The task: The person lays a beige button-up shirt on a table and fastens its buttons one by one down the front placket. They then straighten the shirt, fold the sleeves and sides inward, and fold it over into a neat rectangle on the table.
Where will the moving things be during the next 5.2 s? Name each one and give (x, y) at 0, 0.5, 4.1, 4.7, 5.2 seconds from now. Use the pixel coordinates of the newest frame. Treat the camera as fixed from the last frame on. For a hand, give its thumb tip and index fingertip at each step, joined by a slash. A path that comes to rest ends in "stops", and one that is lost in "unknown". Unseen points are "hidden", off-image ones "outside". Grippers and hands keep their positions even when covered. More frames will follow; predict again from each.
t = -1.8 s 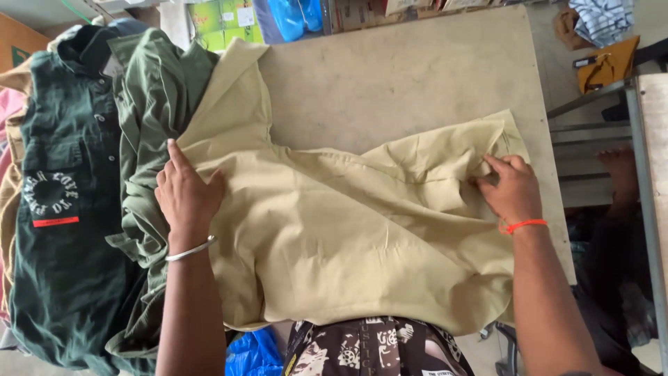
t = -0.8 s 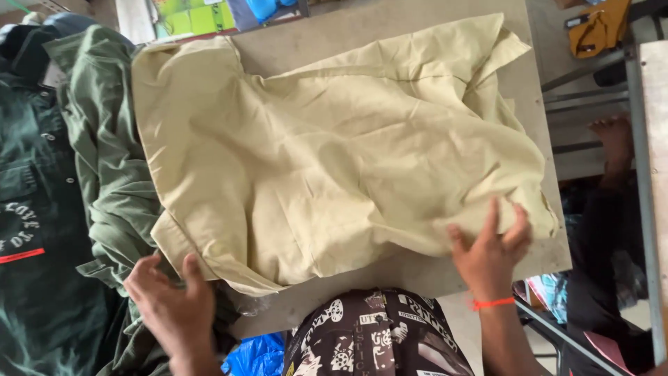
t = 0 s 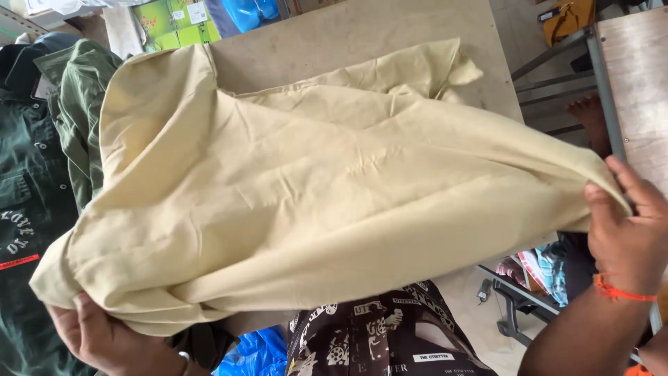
beige button-up shirt: (318, 188) (311, 198) (327, 149) (329, 145) (331, 132)
left hand: (105, 286)/(77, 260) (166, 271)/(150, 256) (39, 102)/(5, 54) (206, 84)/(187, 61) (194, 153)/(185, 145)
right hand: (586, 189)/(601, 170) (483, 162)/(496, 154) unknown

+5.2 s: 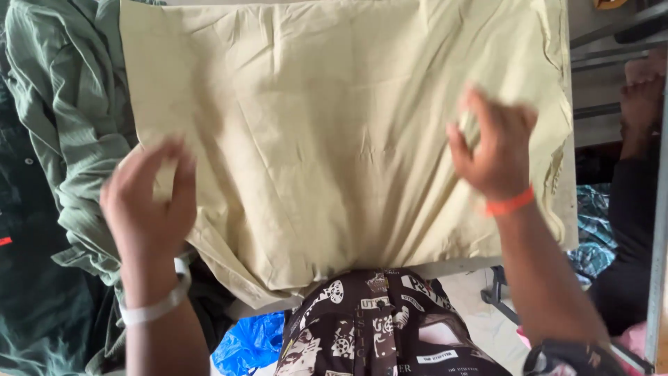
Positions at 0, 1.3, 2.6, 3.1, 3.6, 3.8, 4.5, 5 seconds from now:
beige button-up shirt: (350, 131) (350, 132) (351, 145) (351, 174) (348, 154) (345, 163) (347, 167) (355, 140)
left hand: (188, 159)/(177, 149) (261, 262)/(242, 241) (227, 300)/(225, 251) (204, 350)/(199, 272) (298, 329)/(272, 297) (310, 306)/(265, 268) (205, 338)/(195, 301) outside/(230, 354)
right hand: (454, 120)/(474, 84) (507, 183)/(548, 167) (373, 263)/(377, 258) (382, 300)/(388, 292) (368, 294)/(373, 287) (365, 295)/(372, 285) (390, 202)/(408, 161) (424, 158)/(438, 109)

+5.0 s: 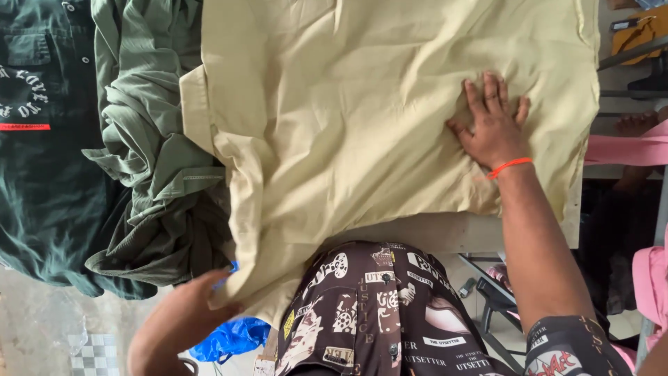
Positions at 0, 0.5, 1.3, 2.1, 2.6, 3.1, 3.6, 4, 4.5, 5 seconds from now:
beige button-up shirt: (386, 99) (390, 99) (388, 92) (385, 94) (368, 98) (373, 107) (369, 104) (370, 119) stops
left hand: (244, 306)/(229, 279) (182, 343)/(189, 336) (248, 190)/(229, 191) (213, 114)/(171, 91) (136, 100)/(125, 80) (253, 84)/(228, 45) (237, 68)/(213, 39) (206, 157)/(169, 136) (218, 187)/(195, 195) (212, 201)/(189, 193)
right hand: (448, 126)/(469, 83) (453, 117)/(471, 78) (451, 119)/(468, 80) (463, 122)/(487, 81) (515, 149)/(552, 120) (514, 110)/(545, 88) (500, 45)/(534, 19) (476, 171)/(506, 143) (559, 200)/(610, 196) (543, 212)/(580, 206)

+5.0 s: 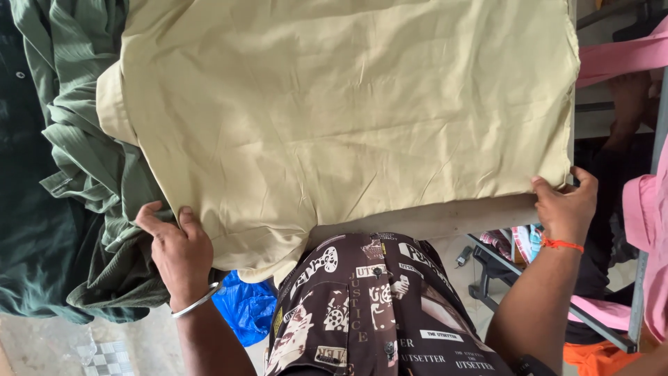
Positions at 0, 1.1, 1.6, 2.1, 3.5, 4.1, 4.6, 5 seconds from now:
beige button-up shirt: (344, 104) (343, 114) (342, 115) (345, 109) (349, 115) (347, 95) (347, 80) (340, 71)
left hand: (183, 211)/(157, 205) (160, 240)/(172, 219) (154, 235)/(157, 224) (147, 221)/(158, 211) (211, 262)/(223, 243) (137, 226)/(163, 226) (149, 131)/(160, 146) (141, 131)/(151, 137)
right hand: (535, 180)/(572, 170) (546, 204)/(548, 175) (561, 191)/(557, 183) (579, 177)/(580, 177) (570, 201)/(564, 185) (584, 173)/(579, 169) (569, 92)/(568, 97) (573, 81)/(572, 84)

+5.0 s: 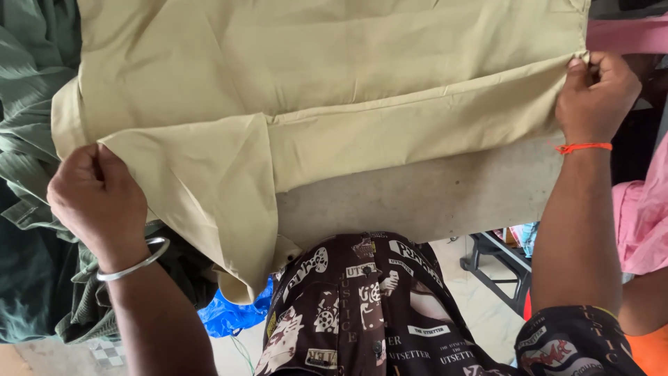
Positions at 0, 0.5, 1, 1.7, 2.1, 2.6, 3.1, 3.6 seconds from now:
beige button-up shirt: (324, 78) (338, 74) (338, 74) (338, 74) (346, 76) (342, 102) (335, 100) (336, 82)
left hand: (103, 159)/(116, 163) (296, 164)/(307, 128) (369, 151)/(368, 110) (244, 264)/(204, 257) (231, 261)/(215, 262) (316, 285)/(263, 206) (281, 244)/(271, 237) (225, 213)/(185, 173)
right hand: (577, 75)/(576, 78) (452, 116)/(455, 96) (495, 94)/(535, 54) (504, 96)/(551, 58) (504, 97)/(550, 61) (434, 179)/(455, 132) (407, 268)/(392, 236) (489, 259)/(489, 224)

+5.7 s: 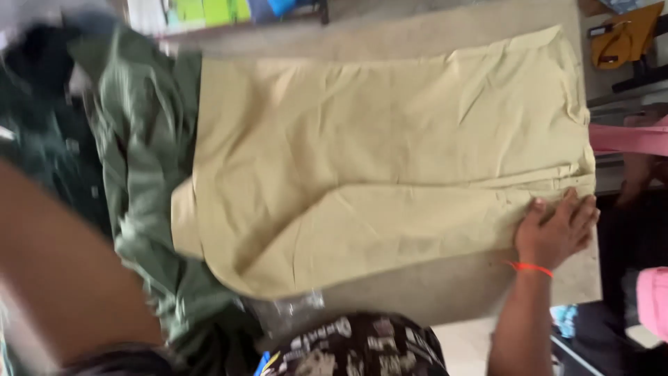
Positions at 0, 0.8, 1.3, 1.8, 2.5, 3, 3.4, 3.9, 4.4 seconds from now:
beige button-up shirt: (391, 162) (406, 175) stops
left hand: (39, 86)/(45, 88) (41, 176)/outside (339, 286)/(345, 261) (336, 285)/(330, 256) (333, 284)/(331, 259) (333, 285)/(331, 260) (330, 278)/(327, 263) (331, 273)/(327, 255) (335, 265)/(324, 236)

